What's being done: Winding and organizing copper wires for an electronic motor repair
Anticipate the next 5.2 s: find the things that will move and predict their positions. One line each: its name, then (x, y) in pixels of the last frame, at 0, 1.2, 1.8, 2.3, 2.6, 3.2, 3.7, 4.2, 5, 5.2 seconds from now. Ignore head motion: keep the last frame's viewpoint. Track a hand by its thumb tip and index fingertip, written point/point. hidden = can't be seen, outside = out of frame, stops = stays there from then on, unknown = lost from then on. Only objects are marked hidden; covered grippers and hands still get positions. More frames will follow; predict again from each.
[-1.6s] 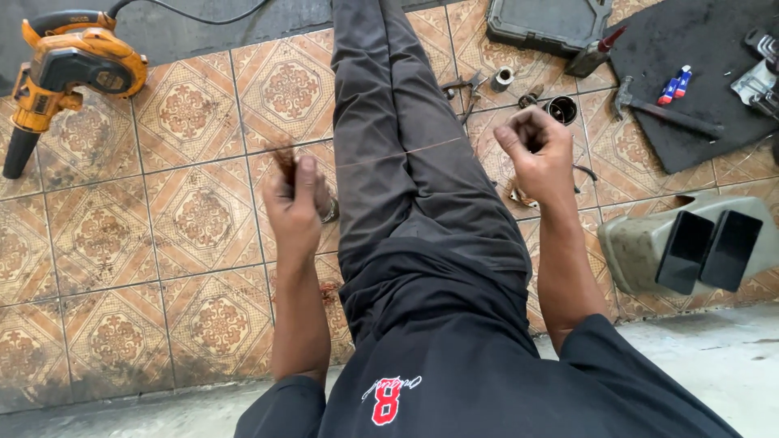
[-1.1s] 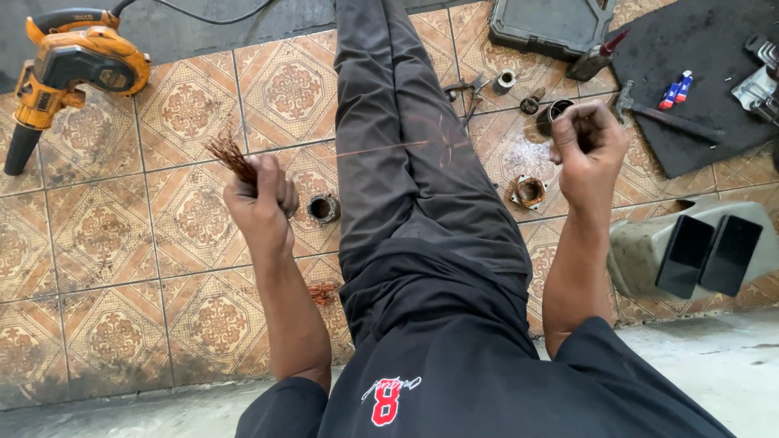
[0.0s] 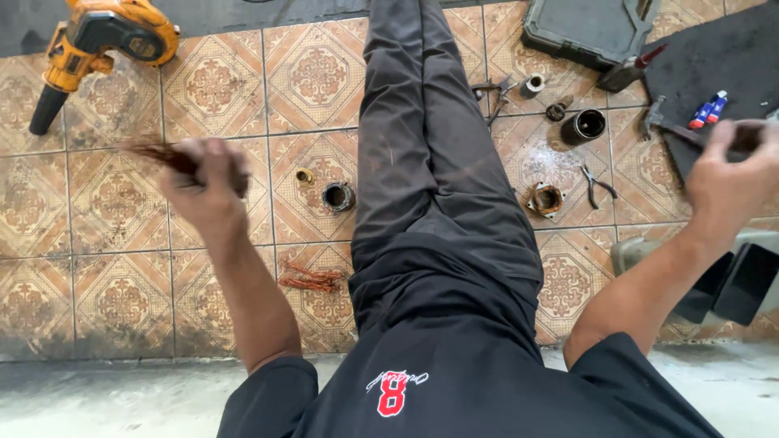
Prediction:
bundle of copper wires: (185, 162) (289, 150) (437, 192) (441, 183) (408, 168) (386, 178) (386, 180) (391, 180) (372, 185) (376, 197)
single thin copper wire strand: hidden hidden (468, 202) (460, 190) (455, 181) (442, 195) (443, 188) (440, 180) (458, 193) (451, 205)
left hand: (212, 139)/(215, 158) (334, 140)/(324, 163) (489, 193)/(474, 166) (465, 178)/(458, 176) (464, 175)/(453, 156) (452, 182)/(438, 163) (456, 195)/(429, 165) (421, 178)/(429, 170) (443, 188)/(415, 155) (440, 195)/(418, 152)
right hand: (728, 122)/(733, 125) (451, 185)/(463, 149) (451, 178)/(459, 146) (453, 179)/(467, 141) (446, 167)/(469, 160) (446, 172)/(448, 166) (447, 180)/(449, 176) (449, 180)/(448, 183) (444, 188)/(443, 183) (451, 196)/(440, 193)

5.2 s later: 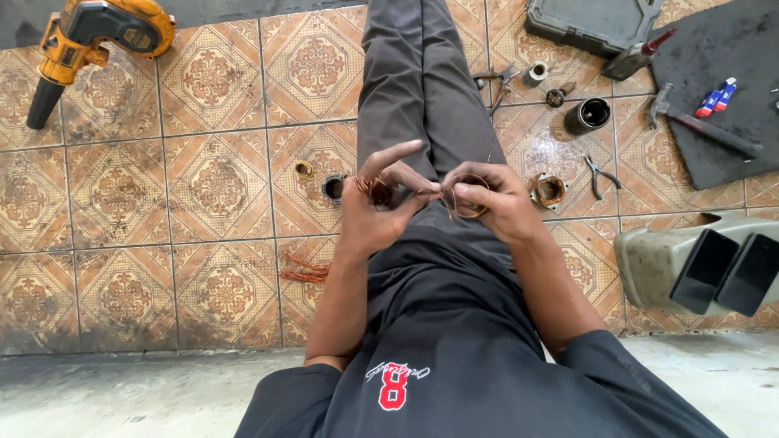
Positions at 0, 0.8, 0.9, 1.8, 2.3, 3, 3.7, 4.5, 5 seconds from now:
bundle of copper wires: (379, 191) (380, 179) (383, 179) (398, 172) (426, 161) (404, 156) (399, 170) (388, 176) (387, 173)
single thin copper wire strand: (455, 198) (460, 204) (460, 204) (456, 200) (446, 206) (453, 195) (453, 179) (463, 167) (458, 174)
left hand: (444, 189)/(422, 144) (444, 184)/(425, 141) (445, 184)/(424, 139) (446, 182)/(431, 151) (437, 184)/(432, 143) (446, 180)/(438, 157) (454, 197)/(446, 179) (433, 196)/(429, 184) (429, 187)/(431, 176)
right hand: (455, 190)/(444, 186) (468, 185)/(453, 175) (455, 203)/(449, 188) (473, 172)/(474, 163) (452, 190)/(457, 195) (460, 195)/(474, 194) (461, 176)/(459, 168) (503, 149)/(505, 162) (484, 190)/(480, 147)

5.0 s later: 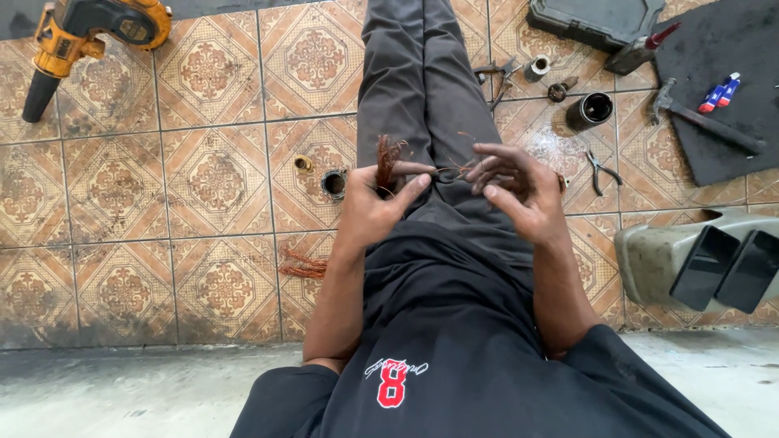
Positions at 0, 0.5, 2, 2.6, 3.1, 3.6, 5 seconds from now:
bundle of copper wires: (386, 168) (403, 171) (410, 179) (404, 153) (413, 177) (414, 169) (410, 161)
single thin copper wire strand: (458, 169) (441, 178) (451, 180) (445, 185) (460, 181) (464, 181) hidden
left hand: (428, 182)/(430, 171) (429, 186)/(440, 176) (443, 172)/(448, 171) (445, 179)/(444, 175) (462, 197)/(458, 180) (455, 188)/(461, 178) (425, 157)/(424, 196)
right hand: (484, 186)/(480, 142) (450, 190)/(454, 180) (455, 183)/(454, 177) (455, 180)/(453, 191) (464, 176)/(468, 173) (462, 172)/(466, 170) (482, 196)/(460, 147)

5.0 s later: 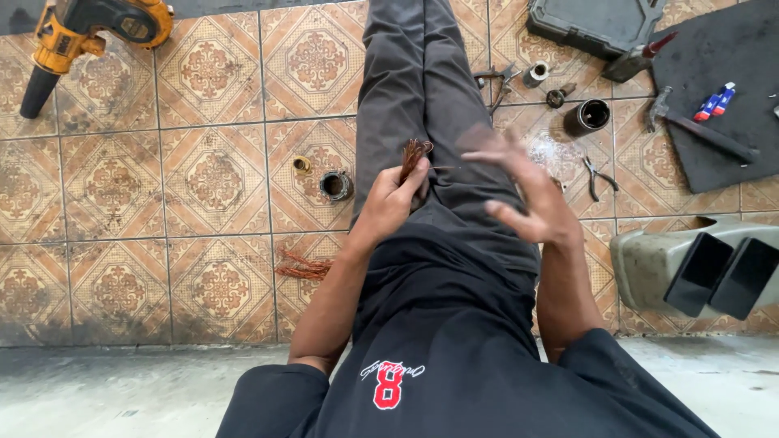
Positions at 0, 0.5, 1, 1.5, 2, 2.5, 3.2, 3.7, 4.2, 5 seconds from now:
bundle of copper wires: (411, 163) (439, 168) (415, 147) (418, 141) (385, 148) (371, 151) (385, 154) (405, 165) (402, 160) (267, 146)
left hand: (426, 159)/(424, 198) (440, 173)/(442, 208) (408, 140)/(423, 178) (419, 146)/(442, 154) (394, 134)/(412, 154) (357, 130)/(380, 147) (352, 150)/(392, 156) (365, 131)/(390, 141) (370, 129)/(391, 134) (263, 136)/(289, 142)
right hand: (483, 199)/(461, 150) (455, 152)/(456, 153) (460, 156)/(447, 136) (440, 165)/(431, 148) (459, 168)/(459, 146) (428, 194)/(420, 189) (421, 186)/(422, 175) (421, 185)/(430, 201) (422, 178)/(427, 200) (441, 196)/(437, 200)

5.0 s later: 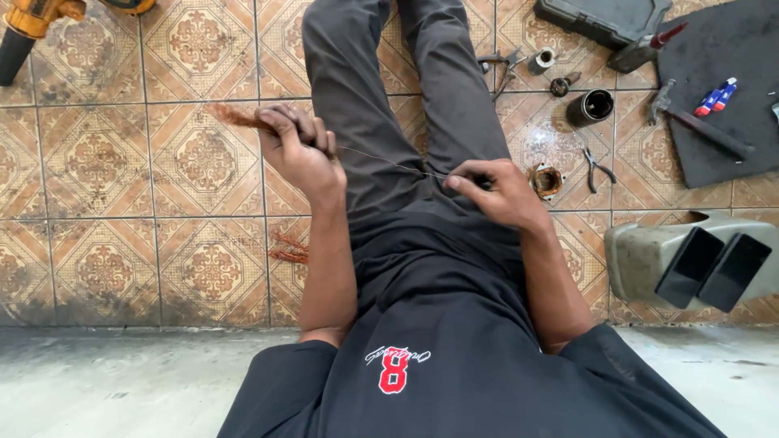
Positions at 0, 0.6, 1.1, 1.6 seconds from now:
bundle of copper wires: (268, 124) (441, 154) (442, 160) (434, 153)
left hand: (263, 112)/(292, 121) (451, 169)/(455, 181) (433, 157)/(448, 194) (441, 160)/(439, 181)
right hand: (448, 182)/(444, 187) (458, 158)/(460, 155) (464, 143)/(467, 139) (464, 134)/(481, 139)

